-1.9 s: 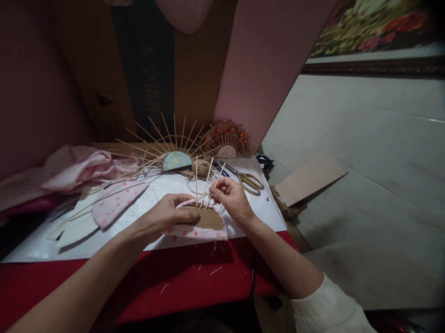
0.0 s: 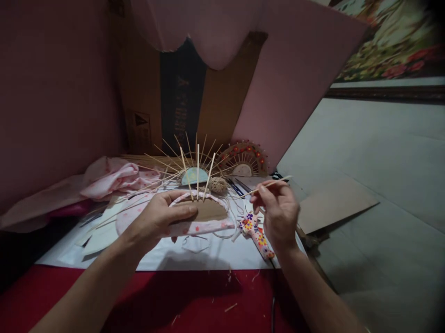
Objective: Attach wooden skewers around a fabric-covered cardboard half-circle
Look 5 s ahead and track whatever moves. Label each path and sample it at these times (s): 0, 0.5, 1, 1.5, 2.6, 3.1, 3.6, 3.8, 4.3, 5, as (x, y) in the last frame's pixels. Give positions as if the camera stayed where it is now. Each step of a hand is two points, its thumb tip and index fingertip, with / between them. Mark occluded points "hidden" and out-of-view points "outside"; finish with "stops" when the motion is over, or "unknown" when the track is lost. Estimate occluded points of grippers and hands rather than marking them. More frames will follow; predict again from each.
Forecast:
fabric-covered cardboard half-circle with skewers: (200, 214) (220, 238) (216, 245) (212, 248) (220, 241) (218, 236) (187, 192) (190, 196) (215, 235) (218, 243)
wooden skewer: (268, 185) (255, 219) (244, 220) (216, 214) (255, 204) (253, 199) (245, 216) (214, 243) hidden hidden
short wooden skewer: (209, 176) (231, 200) (234, 206) (231, 195) (231, 206) (227, 202) (183, 163) (186, 165) (228, 198) (232, 202)
left hand: (200, 208)/(197, 207) (222, 231)/(217, 225) (222, 240)/(220, 231) (220, 245)/(221, 238) (222, 233)/(219, 228) (220, 229)/(214, 226) (187, 191)/(179, 194) (190, 193)/(182, 196) (217, 228)/(212, 223) (221, 235)/(216, 227)
right hand: (258, 190)/(260, 189) (250, 223)/(252, 218) (241, 225)/(241, 219) (223, 222)/(215, 218) (253, 204)/(252, 205) (261, 192)/(259, 198) (239, 214)/(233, 211) (216, 235)/(214, 237) (227, 197)/(223, 199) (222, 207)/(229, 209)

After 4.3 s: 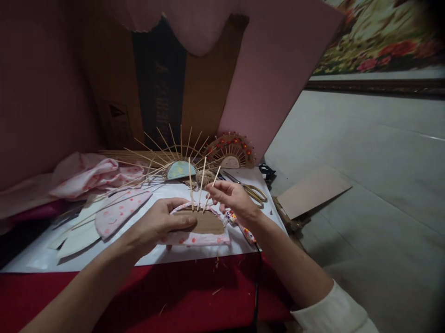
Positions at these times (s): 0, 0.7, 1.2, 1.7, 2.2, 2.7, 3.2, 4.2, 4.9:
fabric-covered cardboard half-circle with skewers: (200, 226) (203, 233) (200, 230) (199, 223) (185, 240) (186, 240) (184, 237) (186, 237) (182, 243)
short wooden skewer: (212, 189) (216, 193) (215, 192) (209, 184) (194, 191) (190, 191) stops
floral-patterned hot glue gun: (240, 225) (240, 225) (240, 225) (240, 225) (240, 225) (240, 225) (240, 225) (259, 233) (224, 231)
left hand: (201, 218)/(197, 214) (205, 225)/(202, 218) (204, 223)/(200, 219) (201, 217)/(198, 212) (200, 212)/(196, 220) (198, 210)/(192, 218) (196, 207)/(188, 217) (195, 206)/(192, 216) (196, 209)/(193, 220)
right hand: (211, 188)/(207, 191) (206, 198)/(213, 200) (213, 189)/(210, 197) (209, 224)/(208, 210) (201, 235)/(200, 222) (232, 195)/(226, 197) (255, 197)/(252, 193) (251, 241)/(239, 254) (219, 232)/(217, 259)

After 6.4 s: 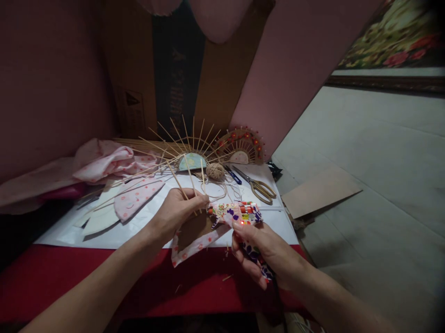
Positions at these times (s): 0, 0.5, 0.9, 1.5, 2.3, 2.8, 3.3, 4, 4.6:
fabric-covered cardboard half-circle with skewers: (196, 231) (196, 231) (197, 232) (199, 233) (199, 231) (200, 224) (202, 228) (206, 221) (205, 219)
short wooden skewer: (202, 179) (202, 180) (202, 180) (202, 180) (202, 180) (198, 174) (202, 178) (201, 170) (199, 168)
floral-patterned hot glue gun: (238, 218) (239, 218) (241, 219) (246, 218) (252, 213) (270, 196) (258, 212) (264, 211) (264, 211)
left hand: (210, 201)/(208, 208) (210, 200)/(207, 209) (209, 200)/(207, 209) (211, 200)/(207, 208) (209, 201)/(207, 208) (207, 195)/(203, 204) (211, 197)/(206, 206) (211, 191)/(210, 193) (211, 189)/(209, 192)
right hand: (233, 219)/(236, 250) (233, 218)/(237, 250) (235, 220)/(231, 242) (238, 222)/(232, 238) (246, 216)/(236, 231) (265, 207)/(265, 207) (255, 212)/(252, 200) (221, 214)/(221, 202) (220, 213)/(219, 201)

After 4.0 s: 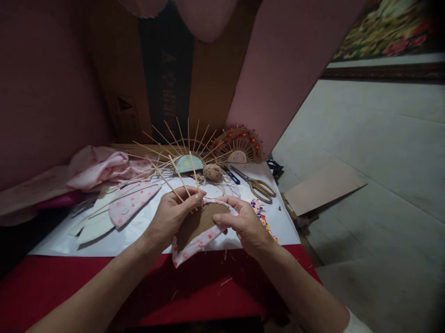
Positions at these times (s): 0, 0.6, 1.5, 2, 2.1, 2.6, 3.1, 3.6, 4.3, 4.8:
fabric-covered cardboard half-circle with skewers: (200, 226) (199, 224) (212, 209) (217, 224) (217, 224) (215, 226) (216, 227) (220, 227) stops
short wooden skewer: (194, 173) (192, 171) (215, 170) (231, 186) (231, 186) (229, 186) (228, 192) (231, 194) stops
left hand: (205, 194)/(204, 196) (204, 193)/(203, 196) (215, 210)/(214, 201) (217, 227)/(219, 211) (216, 228)/(219, 212) (216, 230)/(218, 215) (218, 229)/(220, 215) (220, 231)/(224, 213) stops
right hand: (215, 217)/(216, 205) (213, 216)/(214, 204) (225, 201)/(224, 196) (225, 192)/(227, 194) (224, 193)/(228, 194) (220, 195)/(226, 197) (220, 199)/(225, 201) (222, 201)/(228, 201) stops

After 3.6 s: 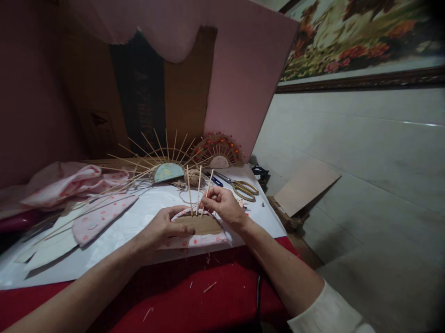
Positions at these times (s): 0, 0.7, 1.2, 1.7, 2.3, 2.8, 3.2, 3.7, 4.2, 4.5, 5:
right hand: (199, 200)/(205, 201) (201, 199)/(207, 201) (201, 200)/(207, 202) (201, 200)/(205, 202) (201, 199)/(206, 201) (201, 200)/(206, 201) (201, 200)/(206, 201) (201, 200)/(206, 201) (201, 198)/(205, 200) (213, 185)/(203, 198) (226, 177)/(207, 196)

